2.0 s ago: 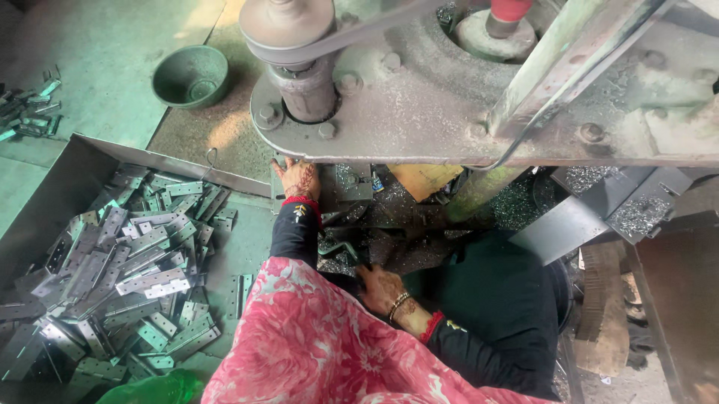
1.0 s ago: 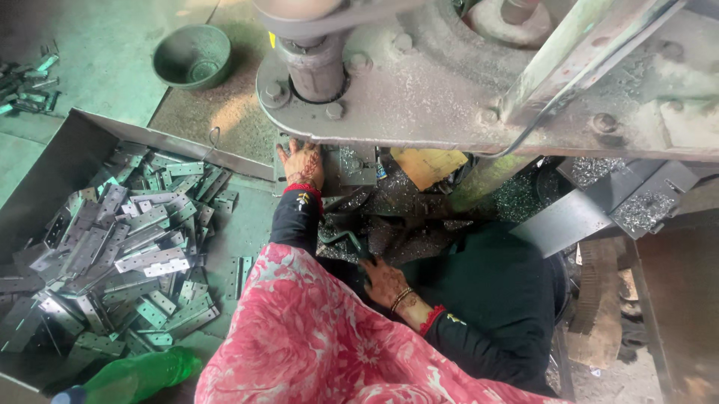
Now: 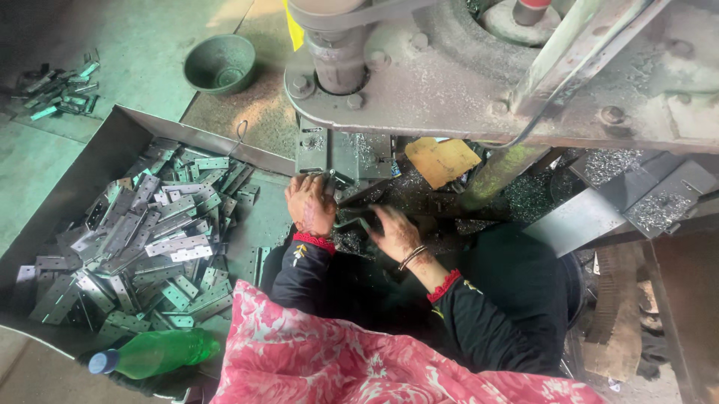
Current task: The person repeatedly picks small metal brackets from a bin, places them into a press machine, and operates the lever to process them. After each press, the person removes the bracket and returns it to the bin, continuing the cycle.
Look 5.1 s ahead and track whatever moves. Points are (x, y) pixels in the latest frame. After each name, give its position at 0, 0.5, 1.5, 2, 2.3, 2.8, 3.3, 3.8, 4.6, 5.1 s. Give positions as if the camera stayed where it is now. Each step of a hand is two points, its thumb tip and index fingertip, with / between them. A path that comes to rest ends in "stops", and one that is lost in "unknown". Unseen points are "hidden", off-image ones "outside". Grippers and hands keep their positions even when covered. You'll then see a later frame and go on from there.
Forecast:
small metal hinge bracket: (336, 180) (343, 172) (342, 155) (348, 151) (347, 151) (345, 151) hidden hidden hidden hidden
small metal hinge bracket: (259, 266) (259, 266) (259, 266) (259, 266) (259, 266) (259, 266) (259, 266) (265, 259) (289, 161) (331, 152)
left hand: (328, 188)/(324, 178) (317, 184)/(309, 158) (334, 174)/(335, 154) (332, 162)/(336, 145) (333, 159)/(337, 143) (333, 162)/(335, 143) (240, 255)/(233, 242) (267, 273)/(253, 258) (304, 172)/(288, 149) (340, 183)/(338, 177)
right hand: (369, 230)/(372, 204) (365, 195)/(364, 184) (376, 266)/(370, 245) (375, 269)/(371, 247) (375, 269)/(371, 246) (379, 276)/(374, 250) (370, 258)/(368, 240) stops

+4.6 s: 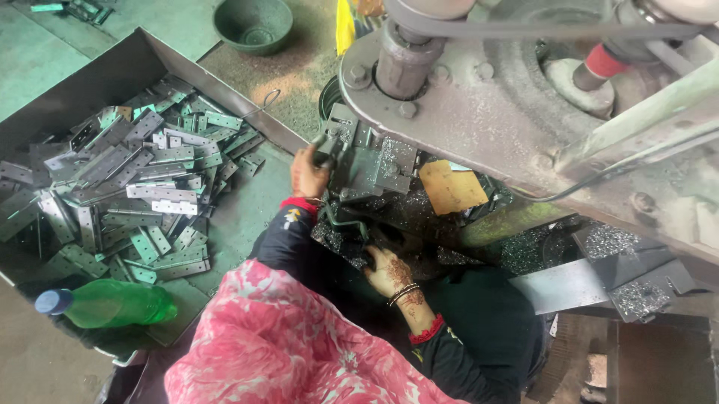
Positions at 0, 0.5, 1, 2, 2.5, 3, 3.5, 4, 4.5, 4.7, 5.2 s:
small metal hinge bracket: (327, 147) (364, 151) (368, 153) (367, 138) (365, 147) (362, 156) (361, 182) (373, 167) (366, 168) (366, 158) (363, 152)
left hand: (330, 161)/(322, 134) (358, 183)/(357, 176) (353, 183)/(359, 162) (357, 154)/(364, 140) (359, 148)/(364, 138) (354, 192)/(354, 170) (343, 200)/(347, 184) (343, 173)/(339, 148) (351, 192)/(356, 173) (354, 185)/(357, 171) (352, 182)/(356, 168)
right hand: (364, 269)/(367, 247) (364, 267)/(367, 248) (366, 281)/(368, 255) (362, 280)/(365, 255) (355, 281)/(362, 263) (362, 268)/(365, 246) (363, 265)/(371, 232) (392, 185)/(399, 179) (369, 255)/(372, 230) (370, 291)/(368, 261) (364, 287)/(365, 260)

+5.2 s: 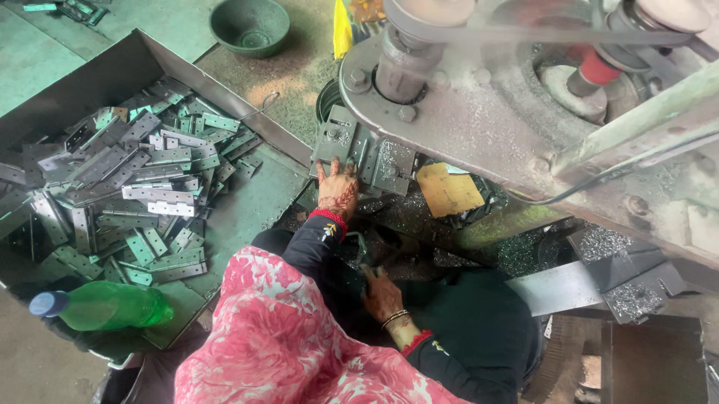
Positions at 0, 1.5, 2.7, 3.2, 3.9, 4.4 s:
small metal hinge bracket: hidden hidden hidden (221, 263) (361, 164) (362, 169)
left hand: (351, 184)/(355, 170) (360, 150)/(364, 139) (208, 255)/(207, 241) (213, 269)/(221, 253) (350, 199)/(360, 179) (357, 202)/(362, 185)
right hand: (362, 290)/(363, 262) (354, 287)/(363, 262) (369, 271)/(368, 253) (364, 273)/(365, 254) stops

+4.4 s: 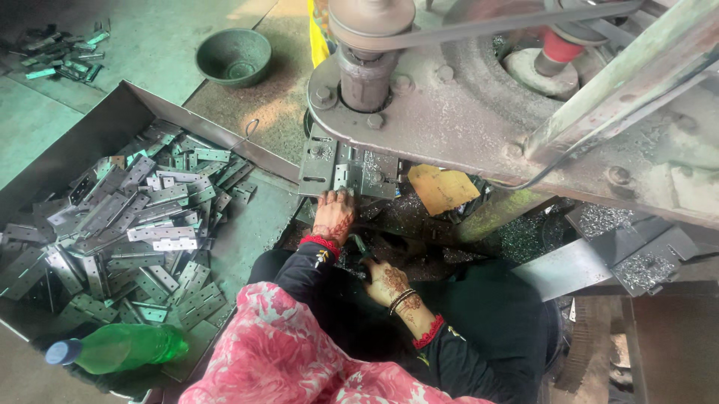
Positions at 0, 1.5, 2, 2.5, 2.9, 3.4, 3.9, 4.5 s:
small metal hinge bracket: (346, 176) (344, 164) (349, 158) (348, 154) (348, 153) (347, 166) (345, 181) (354, 187)
left hand: (346, 209)/(349, 192) (342, 196)/(340, 178) (338, 180)/(341, 164) (337, 168)/(341, 152) (338, 165)/(341, 150) (337, 157)/(341, 143) (337, 215)/(336, 193) (322, 194)/(319, 182)
right hand: (365, 282)/(363, 261) (362, 274)/(361, 254) (366, 274)/(365, 253) (362, 275)/(363, 253) (361, 277)/(361, 257) (357, 291)/(359, 268) (361, 282)/(362, 260) (371, 216)/(381, 196)

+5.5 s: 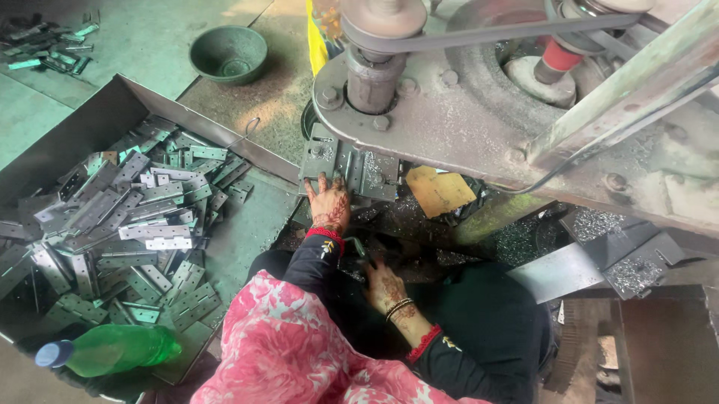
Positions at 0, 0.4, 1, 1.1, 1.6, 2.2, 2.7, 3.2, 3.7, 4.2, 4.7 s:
small metal hinge bracket: (348, 168) (350, 160) (355, 156) (354, 155) hidden hidden hidden hidden hidden hidden hidden
small metal hinge bracket: hidden hidden hidden hidden hidden hidden hidden (236, 264) (279, 226) (349, 184) (349, 174)
left hand: (343, 195)/(343, 177) (340, 185)/(344, 168) (340, 165)/(345, 152) (340, 166)/(345, 151) (343, 160)/(345, 148) (247, 223)/(239, 208) (214, 280)/(201, 258) (246, 275)/(236, 245) (269, 216)/(273, 205) (337, 231)/(347, 203) (343, 201)/(350, 185)

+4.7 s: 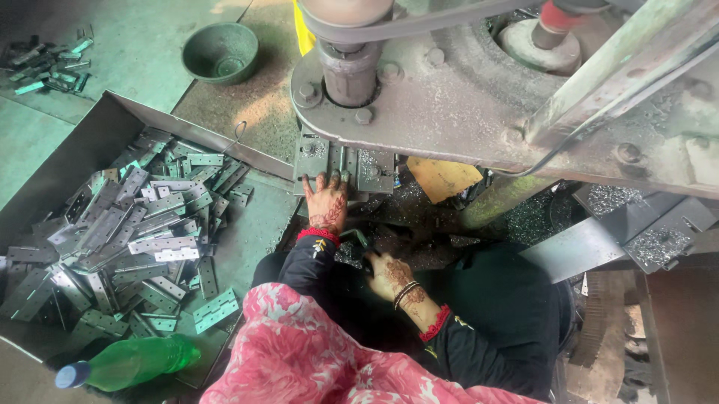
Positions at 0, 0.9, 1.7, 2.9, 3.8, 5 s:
small metal hinge bracket: (343, 164) (346, 160) hidden (331, 192) (343, 178) (343, 163)
left hand: (339, 193)/(345, 175) (332, 175)/(337, 157) (334, 155)/(336, 144) (333, 204)/(331, 187) (344, 207)/(339, 188) (332, 181)/(338, 163)
right hand: (369, 276)/(368, 256) (370, 277)/(368, 255) (370, 292)/(368, 267) (365, 254)/(368, 222) (356, 215)/(351, 198) (367, 277)/(365, 253)

